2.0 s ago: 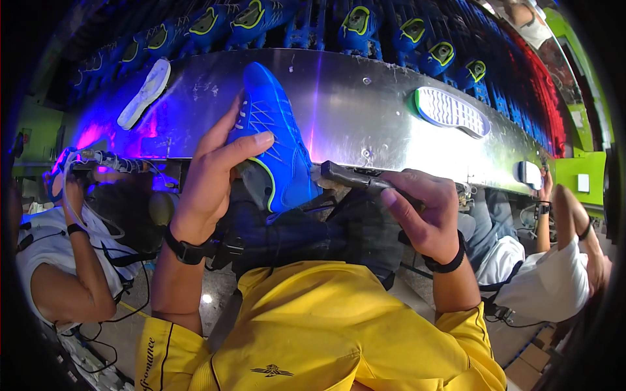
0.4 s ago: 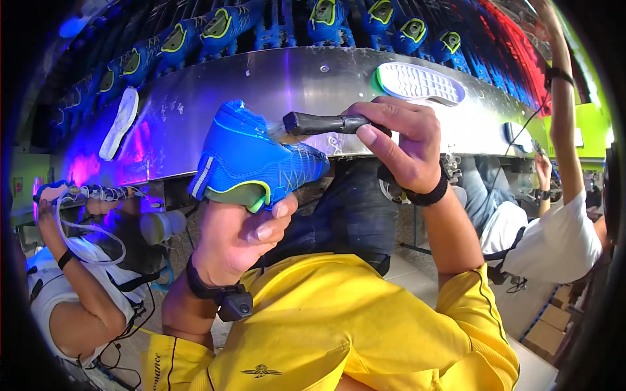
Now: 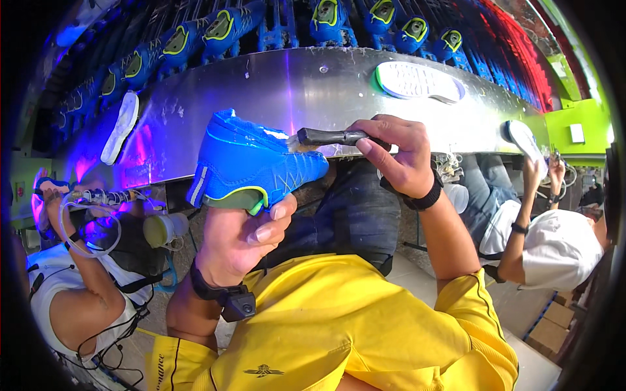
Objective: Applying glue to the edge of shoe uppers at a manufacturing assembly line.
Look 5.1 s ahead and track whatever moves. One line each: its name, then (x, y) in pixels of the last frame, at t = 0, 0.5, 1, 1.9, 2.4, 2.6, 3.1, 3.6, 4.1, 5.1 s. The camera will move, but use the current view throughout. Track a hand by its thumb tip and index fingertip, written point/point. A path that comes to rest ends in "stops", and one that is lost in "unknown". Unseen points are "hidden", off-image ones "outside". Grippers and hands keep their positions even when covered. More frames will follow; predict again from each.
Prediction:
black-handled glue brush: (333, 138) (323, 128) (387, 107) (373, 110) (344, 119) (325, 123) (267, 132) (252, 142) (249, 167) (270, 181)
blue shoe upper: (254, 164) (277, 160) outside (256, 10) stops
blue shoe upper: (179, 44) (179, 44) (179, 44) (189, 38) (139, 92) (147, 119) (182, 182) (185, 185) (183, 185) (189, 165)
left hand: (255, 169)/(285, 181) (236, 159)/(283, 146) (290, 24)/outside (199, 45)/(182, 42) (179, 92)/(174, 73) (214, 128)/(178, 92) (221, 188)/(190, 158) (223, 192)/(193, 170) (220, 191)/(189, 170) (225, 173)/(200, 126)
right hand: (361, 144)/(356, 128) (349, 144)/(351, 136) (401, 125)/(401, 118) (387, 129)/(382, 126) (360, 139)/(358, 137) (342, 146)/(342, 139) (282, 145)/(283, 147) (266, 150)/(269, 152) (266, 177)/(265, 176) (291, 198)/(287, 181)

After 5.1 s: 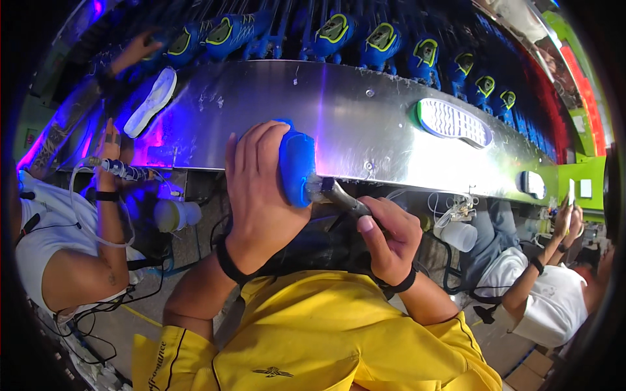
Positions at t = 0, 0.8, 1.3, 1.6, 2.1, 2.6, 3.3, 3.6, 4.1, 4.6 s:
black-handled glue brush: (344, 198) (329, 126) (320, 144) (335, 142) (344, 160) (350, 168) (367, 174) (376, 152) (383, 129) (386, 138)
blue shoe upper: (295, 166) (281, 103) (267, 92) (255, 99) (286, 163) (290, 163) (289, 147) (300, 146) (299, 145) (309, 158)
left hand: (294, 180)/(292, 126) (284, 135)/(277, 89) (270, 131)/(257, 81) (272, 128)/(241, 74) (296, 178)/(275, 114) (297, 174)/(284, 117) (274, 124)/(282, 118) (268, 117)/(284, 127) (276, 141)/(305, 152) (304, 168)/(327, 180)
right hand: (362, 219)/(360, 202) (344, 143)/(344, 129) (333, 156)/(334, 145) (345, 160)/(343, 151) (364, 175)/(363, 164) (372, 186)/(369, 175) (396, 191)/(395, 177) (412, 175)/(412, 154) (416, 149)/(418, 124) (411, 154)/(408, 131)

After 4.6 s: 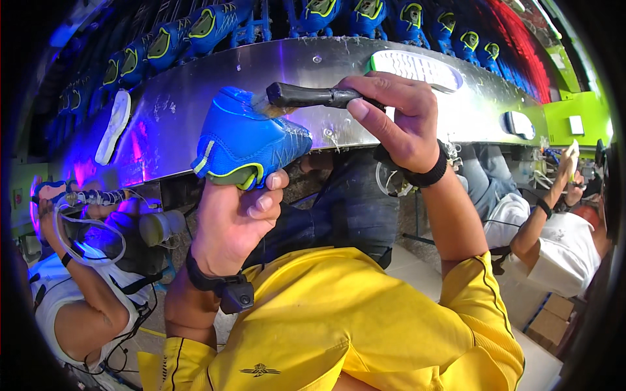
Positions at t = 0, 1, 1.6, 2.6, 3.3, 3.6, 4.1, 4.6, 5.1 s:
black-handled glue brush: (318, 98) (315, 122) (385, 100) (361, 102) (275, 137) (253, 143) (252, 186) (249, 193) (267, 189)
blue shoe upper: (249, 139) (272, 146) outside (262, 12) stops
blue shoe upper: (208, 27) (208, 27) (208, 27) (133, 35) (208, 182) (211, 195) (207, 197) (207, 194) (221, 167)
left hand: (247, 150)/(274, 157) (232, 140)/(271, 132) (290, 6)/outside (141, 42)/(146, 36) (224, 189)/(191, 155) (224, 201)/(194, 178) (219, 201)/(188, 181) (220, 197)/(187, 173) (217, 180)/(190, 136)
right hand: (350, 109)/(344, 84) (346, 140)/(346, 126) (399, 120)/(398, 113) (375, 127)/(371, 119) (292, 151)/(293, 147) (268, 155)/(271, 153) (267, 194)/(266, 192) (269, 208)/(269, 199) (286, 206)/(281, 187)

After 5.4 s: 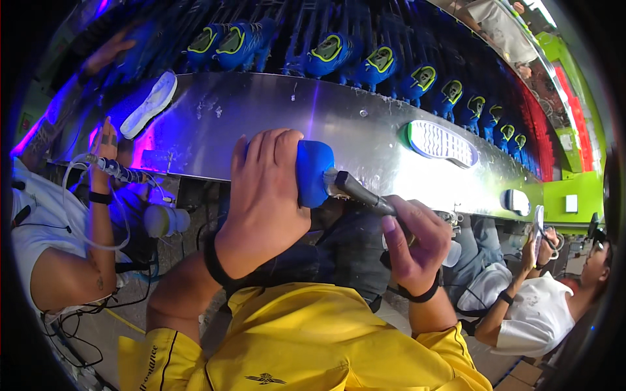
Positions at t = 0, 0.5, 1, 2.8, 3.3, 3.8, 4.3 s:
black-handled glue brush: (366, 195) (328, 155) (309, 169) (322, 198) (340, 165) (339, 142) (346, 149)
blue shoe upper: (314, 172) (278, 134) (266, 114) (254, 159) (272, 158) (270, 157) (276, 161)
left hand: (295, 186)/(305, 136) (281, 165)/(274, 115) (266, 155)/(260, 106) (247, 151)/(250, 118) (242, 129)/(259, 136) (250, 152)/(270, 157) (270, 172)/(283, 187)
right hand: (387, 220)/(387, 198) (343, 174)/(340, 159) (320, 182)/(321, 171) (345, 213)/(344, 202) (371, 184)/(372, 166) (372, 158)/(374, 136) (367, 160)/(365, 144)

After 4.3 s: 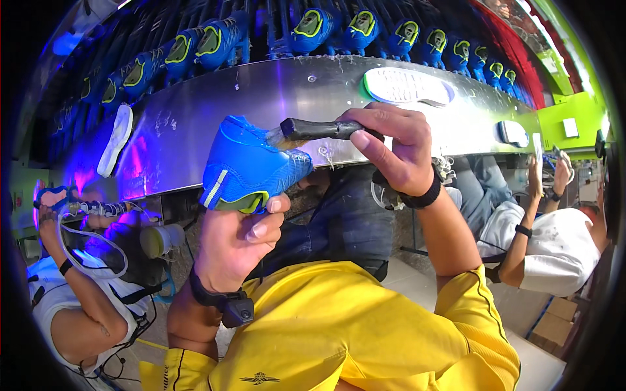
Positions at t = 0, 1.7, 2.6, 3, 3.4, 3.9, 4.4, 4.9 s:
black-handled glue brush: (326, 130) (384, 121) (369, 121) (331, 130) (293, 138) (236, 153) (230, 186) (232, 202)
blue shoe upper: (252, 164) outside (266, 7) stops
blue shoe upper: (182, 52) (182, 52) (181, 50) (139, 104) (161, 162) (171, 211) stops
left hand: (250, 177)/(268, 189) (311, 14)/outside (191, 42)/(185, 40) (173, 100)/(174, 84) (208, 175)/(167, 134) (204, 216)/(168, 192) stops
right hand: (353, 137)/(347, 118) (397, 137)/(396, 131) (387, 135)/(377, 134) (346, 145)/(341, 141) (305, 156)/(309, 151) (250, 160)/(254, 164) (249, 196)/(246, 194) (253, 214)/(252, 210)

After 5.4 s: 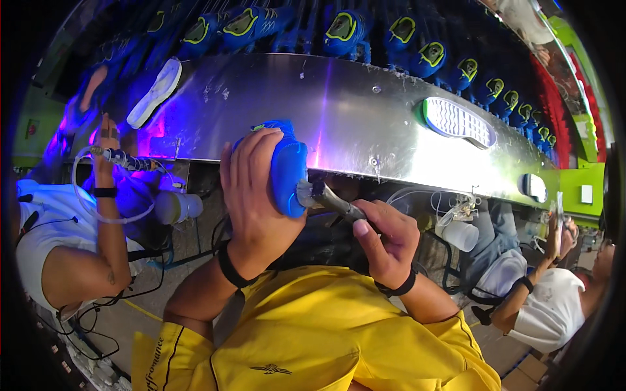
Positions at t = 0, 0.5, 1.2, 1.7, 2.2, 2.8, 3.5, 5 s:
black-handled glue brush: (339, 204) (378, 162) (325, 129) (330, 140) (355, 128) (341, 163) (332, 170) (361, 114)
blue shoe upper: (287, 174) (322, 137) (279, 89) (258, 97) (298, 176) (277, 166) (265, 157) (283, 136)
left hand: (298, 179)/(282, 135) (302, 152)/(307, 101) (284, 126)/(274, 80) (273, 135)/(242, 68) (302, 223)/(277, 124) (285, 206)/(265, 117) (266, 179)/(264, 114) (266, 142)/(289, 146)
right hand: (357, 222)/(353, 205) (402, 184)/(403, 161) (338, 143)/(337, 128) (342, 157)/(342, 147) (379, 153)/(374, 144) (360, 186)/(359, 170) (354, 190)/(354, 174) (396, 132)/(399, 108)

